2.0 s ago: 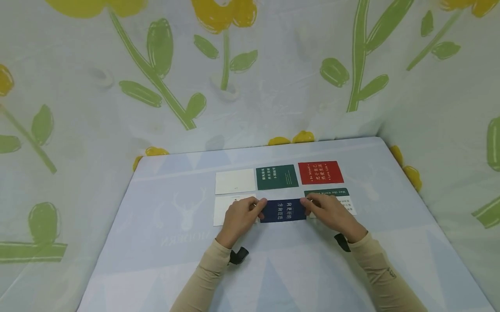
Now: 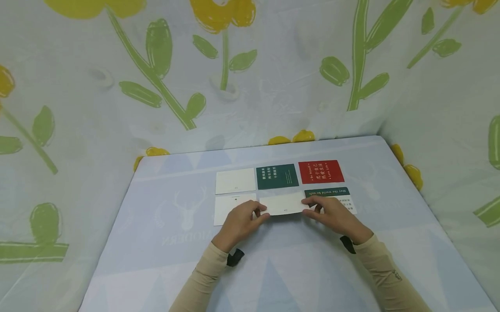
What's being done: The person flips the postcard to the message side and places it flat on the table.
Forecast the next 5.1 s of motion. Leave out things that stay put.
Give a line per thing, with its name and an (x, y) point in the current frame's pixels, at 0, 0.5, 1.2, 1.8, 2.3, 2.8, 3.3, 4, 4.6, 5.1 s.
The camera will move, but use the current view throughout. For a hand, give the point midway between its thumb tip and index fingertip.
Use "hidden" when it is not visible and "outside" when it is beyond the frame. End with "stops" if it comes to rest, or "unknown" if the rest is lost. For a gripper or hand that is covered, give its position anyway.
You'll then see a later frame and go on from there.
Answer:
left hand: (266, 215) (267, 220) (268, 224) (268, 223) (268, 219) (267, 217) (267, 217) (266, 216) (258, 206) (256, 201)
right hand: (302, 211) (302, 217) (303, 221) (302, 219) (301, 217) (301, 214) (300, 213) (299, 214) (310, 203) (316, 199)

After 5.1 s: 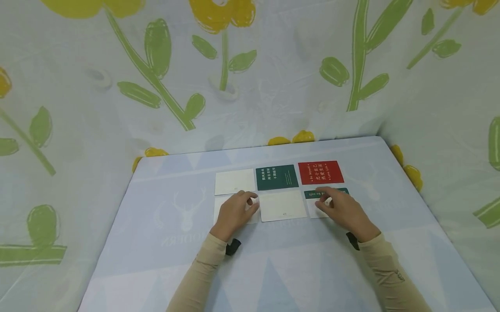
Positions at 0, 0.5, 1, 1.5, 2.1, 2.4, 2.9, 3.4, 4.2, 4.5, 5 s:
left hand: (256, 202) (256, 191) (259, 178) (263, 174) (264, 175) (263, 175) (263, 177) (263, 177) (263, 176) (262, 172) (258, 167)
right hand: (316, 199) (321, 196) (325, 193) (322, 186) (304, 179) (295, 175) (288, 173) stops

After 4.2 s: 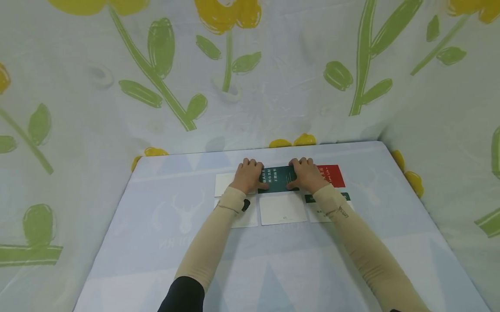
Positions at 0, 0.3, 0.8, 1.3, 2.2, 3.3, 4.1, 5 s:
left hand: (264, 178) (263, 174) (259, 169) (261, 173) (262, 183) (267, 192) (266, 195) (266, 196)
right hand: (287, 176) (288, 176) (289, 176) (291, 175) (298, 187) (299, 186) (298, 191) (297, 194)

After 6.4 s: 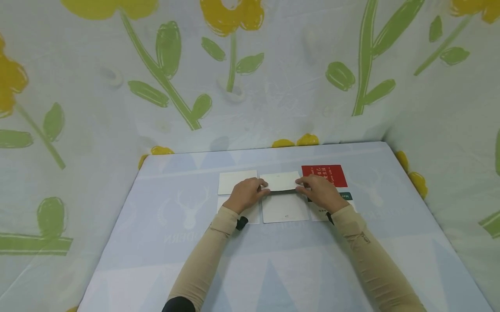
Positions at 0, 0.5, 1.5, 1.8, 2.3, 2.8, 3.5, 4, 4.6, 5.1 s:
left hand: (267, 190) (267, 190) (266, 189) (267, 188) (267, 188) (266, 187) (263, 181) (270, 186) (289, 195) (303, 200)
right hand: (296, 189) (295, 190) (293, 189) (294, 188) (293, 188) (293, 189) (302, 180) (320, 185) (349, 195) (361, 198)

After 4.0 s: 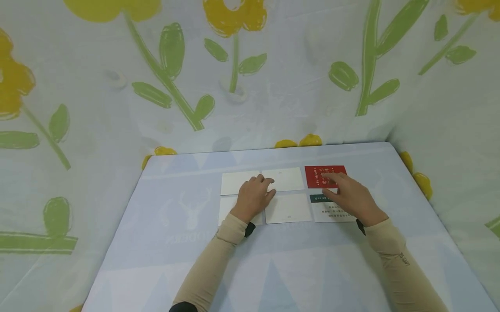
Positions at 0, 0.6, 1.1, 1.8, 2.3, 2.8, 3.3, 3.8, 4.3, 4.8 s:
left hand: (272, 187) (291, 196) (306, 201) (316, 204) (316, 205) (315, 206) (315, 207) (316, 201) (321, 202) (322, 206)
right hand: (323, 185) (352, 196) (365, 199) (361, 202) (352, 205) (351, 206) (350, 205) (351, 204) (358, 206) (362, 204)

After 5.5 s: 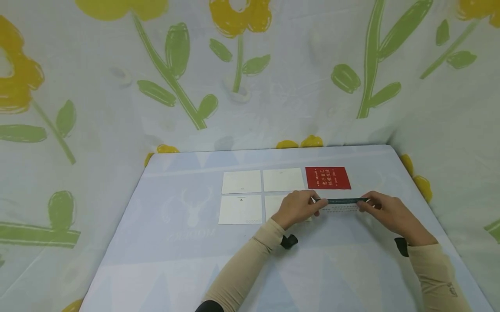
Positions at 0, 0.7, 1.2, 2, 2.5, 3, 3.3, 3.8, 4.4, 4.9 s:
white postcard with green stripe: (341, 205) (340, 196) (337, 194) (340, 195) (338, 202) (337, 204) stops
left hand: (324, 205) (324, 203) (323, 201) (324, 205) (321, 216) (322, 216) (322, 216) (321, 215) (321, 214) (315, 202)
right hand: (358, 205) (357, 201) (357, 203) (359, 206) (358, 211) (355, 213) (354, 215) (354, 216) (354, 215) (356, 211)

